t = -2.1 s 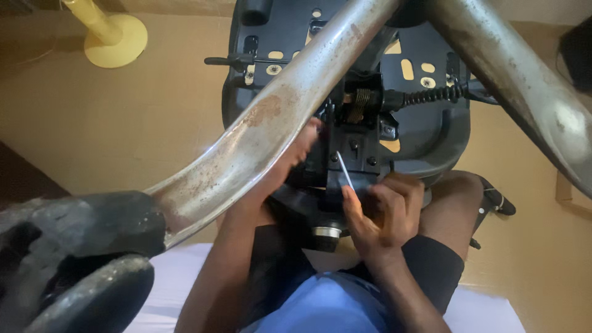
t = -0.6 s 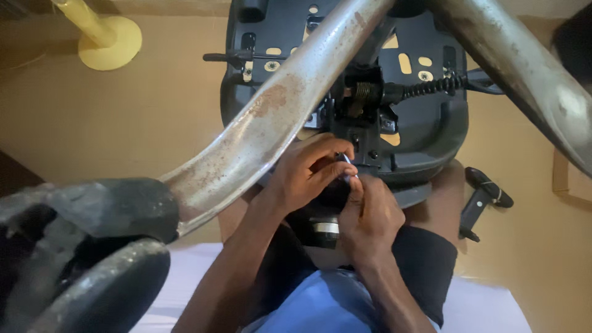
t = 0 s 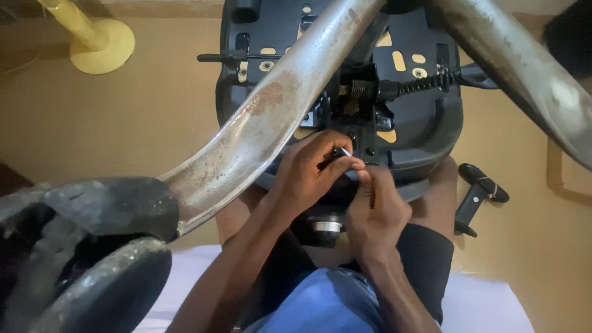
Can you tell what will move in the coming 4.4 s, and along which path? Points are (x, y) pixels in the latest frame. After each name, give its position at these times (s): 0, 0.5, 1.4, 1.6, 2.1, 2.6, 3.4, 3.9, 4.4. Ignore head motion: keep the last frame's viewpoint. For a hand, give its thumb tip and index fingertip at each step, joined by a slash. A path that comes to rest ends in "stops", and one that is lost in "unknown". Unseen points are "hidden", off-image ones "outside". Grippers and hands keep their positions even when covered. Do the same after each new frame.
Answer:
silver hex key: (352, 159) (352, 158) (357, 155) (356, 157) (360, 155) (339, 167) (337, 167) (333, 172) (339, 170)
left hand: (358, 160)/(349, 145) (353, 156)/(345, 145) (340, 150)/(341, 143) (342, 154)/(343, 146) (344, 148)/(342, 146) (337, 148)/(340, 143) (338, 157)/(337, 147) (336, 146)/(335, 148) (287, 103)/(316, 105)
right hand: (362, 171)/(361, 172) (364, 169)/(372, 166) (374, 163)/(377, 162) (372, 165)/(372, 165) (381, 174)/(375, 177) (340, 186)/(338, 192) (335, 187)/(339, 187) (328, 188)/(336, 185) (335, 187)/(340, 178)

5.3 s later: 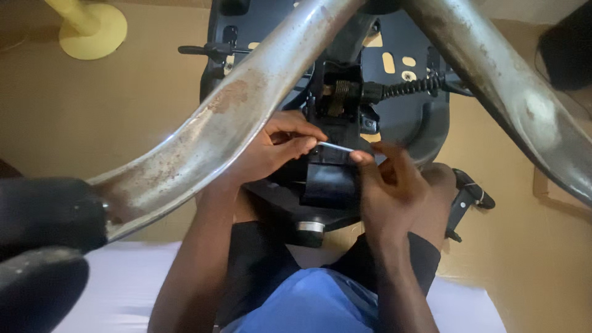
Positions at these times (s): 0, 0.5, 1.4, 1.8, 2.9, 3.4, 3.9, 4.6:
silver hex key: (337, 147) (338, 142) (328, 155) (333, 142) (348, 150) (342, 151) (353, 145) (353, 143)
left hand: (316, 144)/(321, 139) (322, 149)/(323, 144) (318, 150)/(322, 142) (298, 138)/(303, 129) (331, 143)/(336, 132) (332, 139)/(339, 128) (332, 141)/(341, 131) (343, 140)/(338, 130)
right hand: (357, 154)/(372, 149) (353, 141)/(354, 138) (336, 174)/(337, 160) (359, 148)/(347, 134) (356, 166)/(353, 157) (343, 167)/(346, 157) (369, 152)/(366, 143) (361, 146)/(361, 141)

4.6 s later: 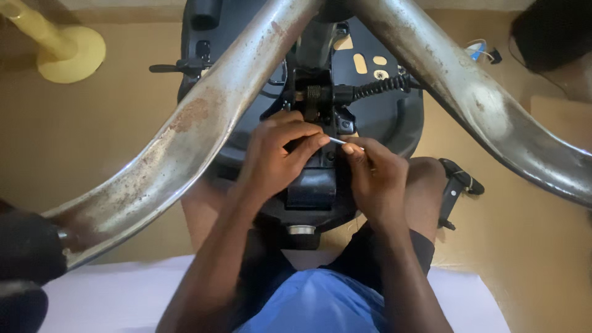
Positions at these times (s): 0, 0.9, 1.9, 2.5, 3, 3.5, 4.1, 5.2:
silver hex key: (339, 142) (336, 124) (334, 130) (339, 156) (340, 152) (337, 151) (345, 147) (338, 136)
left hand: (328, 140)/(322, 132) (328, 137)/(319, 133) (320, 141)/(315, 139) (325, 147)/(327, 139) (319, 144)/(324, 137) (323, 146)/(322, 134) (326, 154)/(323, 139) (333, 150)/(325, 144)
right hand: (347, 144)/(346, 139) (379, 102)/(372, 108) (352, 118)/(344, 118) (353, 164)/(350, 157) (356, 167)/(348, 164) (349, 164)/(347, 159) (367, 170)/(370, 161) (354, 126)/(358, 138)

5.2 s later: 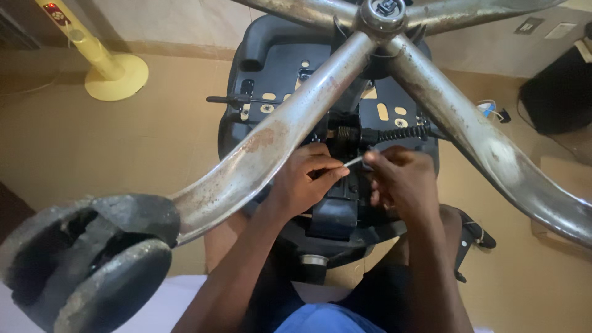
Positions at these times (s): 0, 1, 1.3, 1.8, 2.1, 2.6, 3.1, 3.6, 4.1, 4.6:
silver hex key: (353, 162) (351, 172) (348, 177) (348, 182) (363, 158) (360, 161) (346, 177) (353, 171) (360, 171) (348, 171)
left hand: (348, 173)/(341, 168) (342, 171)/(341, 160) (341, 172)/(342, 160) (344, 173)/(344, 160) (346, 171)/(340, 162) (346, 170)/(341, 159) (342, 168)/(340, 158) (340, 166)/(343, 156) (317, 133)/(320, 131) (318, 135)/(322, 133)
right hand: (368, 155)/(370, 167) (359, 187)/(356, 197) (349, 193)/(352, 200) (343, 202)/(346, 204) (387, 161)/(383, 166) (380, 154)/(373, 164) (340, 191)/(344, 171) (357, 187)/(361, 173) (363, 184)/(365, 169) (349, 190)/(351, 171)

